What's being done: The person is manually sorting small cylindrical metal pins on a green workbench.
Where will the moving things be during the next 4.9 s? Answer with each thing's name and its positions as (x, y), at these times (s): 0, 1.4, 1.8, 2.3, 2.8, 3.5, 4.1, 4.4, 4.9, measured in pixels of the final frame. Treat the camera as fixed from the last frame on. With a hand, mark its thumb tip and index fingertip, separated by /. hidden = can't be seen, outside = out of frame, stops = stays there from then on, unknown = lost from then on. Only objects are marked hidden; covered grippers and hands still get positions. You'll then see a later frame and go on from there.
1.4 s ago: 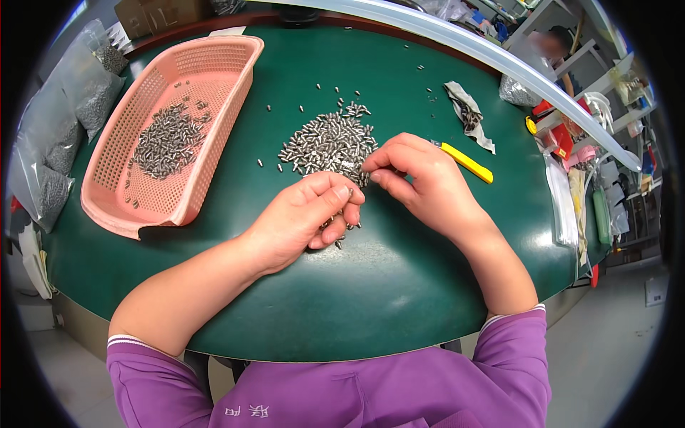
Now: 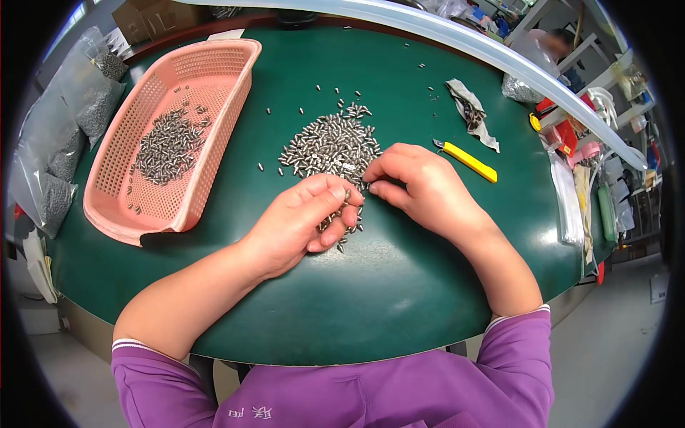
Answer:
handful of small metal pins: (330, 217) (330, 212) (323, 223) (324, 201) (329, 215) (325, 216) (323, 225) (328, 216) hidden
left hand: (341, 186)/(357, 200) (334, 181)/(352, 197) (343, 190)/(355, 195) (348, 193)/(356, 195) (338, 185)/(356, 194) (338, 186)/(352, 187) (346, 192)/(356, 197) (339, 187)/(356, 195) (343, 187)/(352, 193)
right hand: (380, 185)/(376, 174) (400, 158)/(394, 145) (388, 170)/(389, 161) (370, 190)/(371, 181) (391, 170)/(389, 160) (384, 181)/(383, 169) (380, 177)/(378, 168) (389, 181)/(383, 171) (364, 196)/(359, 180)

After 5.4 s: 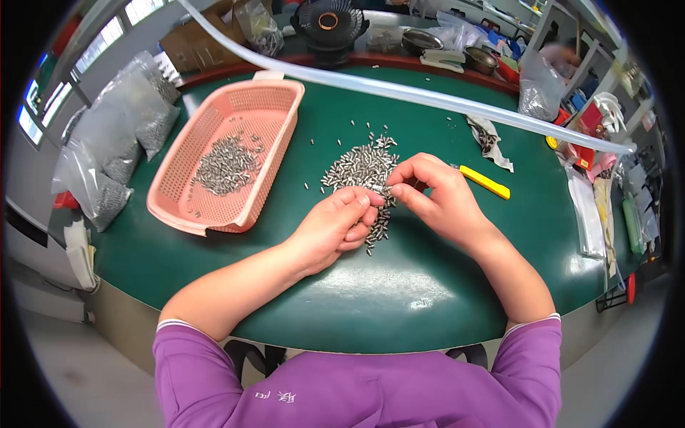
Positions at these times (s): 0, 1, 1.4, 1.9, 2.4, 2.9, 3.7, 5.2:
yellow utility knife: (483, 181) (483, 181) (483, 181) (470, 176) (478, 208) (439, 253) (433, 251) (507, 207)
left hand: (365, 195)/(375, 201) (384, 216)/(388, 208) (407, 243)/(405, 237) (408, 235)/(412, 242) (402, 234)/(408, 237) (404, 233)/(411, 238) (409, 238)/(407, 242) (402, 262)/(406, 272)
right hand: (396, 192)/(396, 184) (432, 246)/(436, 237) (425, 251)/(424, 242) (467, 195)/(470, 173) (478, 216)/(471, 200) (437, 259)/(427, 230) (435, 256)/(423, 231) (477, 201)/(475, 184)

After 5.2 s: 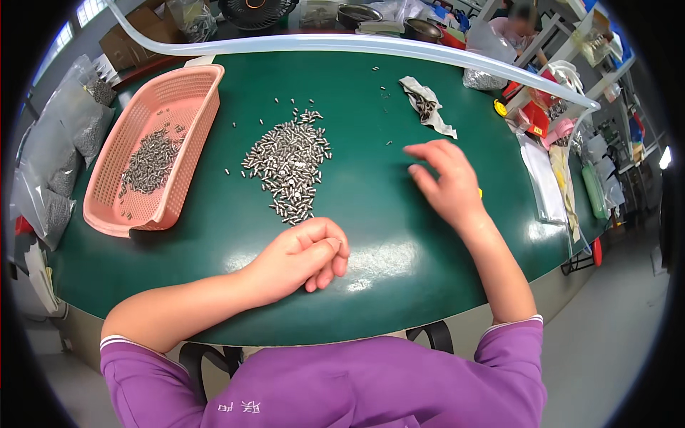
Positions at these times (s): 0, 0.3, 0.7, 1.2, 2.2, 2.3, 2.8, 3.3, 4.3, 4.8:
pile of small metal pins: (289, 162) (289, 162) (289, 162) (289, 162) (289, 162) (289, 162) (289, 162) (289, 162) (290, 164) (287, 189)
left hand: (333, 242)/(339, 252) (302, 226)/(306, 231) (288, 209)/(291, 214) (296, 209)/(299, 214) (299, 211)/(304, 216) (298, 210)/(303, 214) (299, 215)/(303, 220) (302, 212)/(307, 220) (244, 158)/(241, 155) (248, 156)/(250, 159)
right hand: (417, 168)/(413, 150) (355, 154)/(341, 138) (363, 159)/(346, 146) (384, 96)/(371, 83) (394, 83)/(393, 82) (410, 73)/(408, 72) (349, 68)/(343, 66) (292, 96)/(262, 97) (284, 111)/(268, 111) (273, 157)/(257, 152)

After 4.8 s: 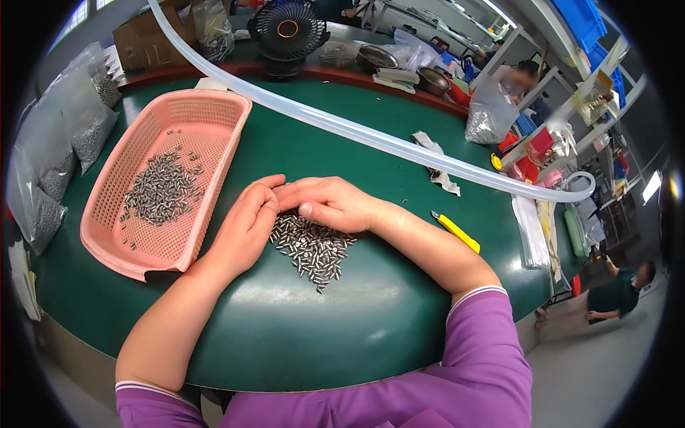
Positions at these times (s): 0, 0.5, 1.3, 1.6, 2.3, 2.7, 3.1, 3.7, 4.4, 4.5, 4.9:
crumpled paper with dark scraps: (437, 166) (437, 166) (437, 166) (437, 166) (437, 166) (437, 166) (437, 166) (427, 159) (406, 156) (419, 156) (443, 169)
left hand: (273, 202)/(273, 205) (281, 210)/(278, 212) (283, 205)/(279, 204) (285, 207)/(282, 206) (288, 207)/(286, 207) (282, 200)/(279, 198) (287, 204)/(285, 204) (276, 200)/(277, 205) (277, 198)/(277, 205) (277, 198)/(277, 204) (269, 192)/(268, 193)
right hand: (301, 208)/(283, 199) (394, 138)/(394, 134) (327, 87)/(332, 76) (329, 82)/(326, 73) (293, 106)/(287, 98) (316, 198)/(293, 176) (316, 234)/(289, 211) (429, 157)/(429, 140) (408, 167)/(407, 158) (420, 164)/(420, 156) (355, 148)/(351, 131)

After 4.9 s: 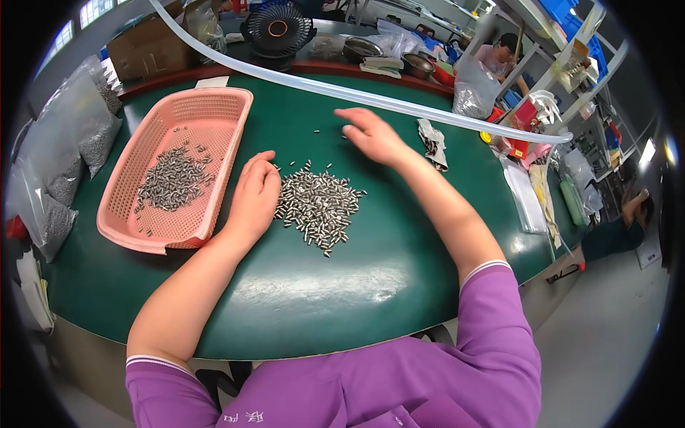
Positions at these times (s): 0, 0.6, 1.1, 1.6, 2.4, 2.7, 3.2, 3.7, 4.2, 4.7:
left hand: (278, 171)/(277, 174) (290, 177)/(289, 181) (293, 178)/(293, 180) (275, 167)/(276, 167) (283, 153)/(289, 156) (283, 156)/(287, 164) (281, 154)/(288, 162) (274, 148)/(279, 153) (269, 140)/(278, 145) (263, 139)/(271, 142)
right hand: (353, 129)/(349, 115) (330, 171)/(313, 160) (326, 181)/(309, 170) (305, 202)/(288, 166) (331, 168)/(319, 145) (320, 187)/(309, 167) (325, 179)/(310, 162) (340, 161)/(316, 144) (329, 160)/(302, 148) (341, 158)/(318, 145)

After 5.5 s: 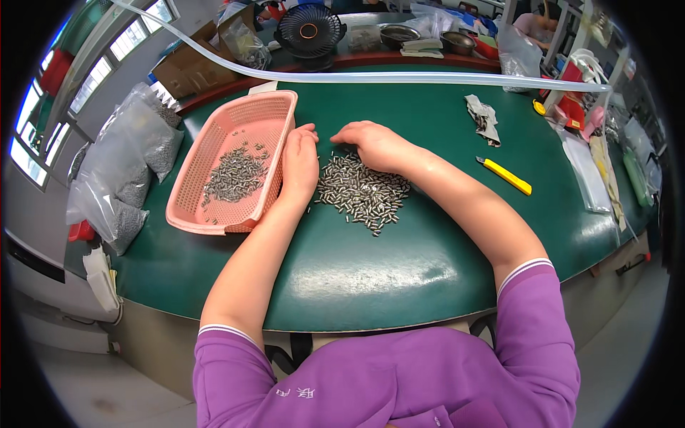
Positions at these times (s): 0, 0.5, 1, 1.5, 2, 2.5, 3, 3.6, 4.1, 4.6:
left hand: (309, 135)/(316, 138) (308, 136)/(315, 137) (309, 135)/(316, 137) (325, 127)/(326, 130) (408, 198)/(415, 205) (410, 220)/(416, 218) (396, 209)/(406, 218) (378, 220)/(394, 224) (385, 227)/(397, 229) (377, 217)/(390, 229)
right hand: (364, 147)/(337, 139) (380, 146)/(353, 135) (375, 147)/(349, 136) (366, 140)/(365, 137) (428, 200)/(426, 192) (422, 219)/(414, 206) (431, 198)/(421, 183) (414, 202)/(412, 193) (409, 208)/(410, 202) (406, 215)/(406, 206)

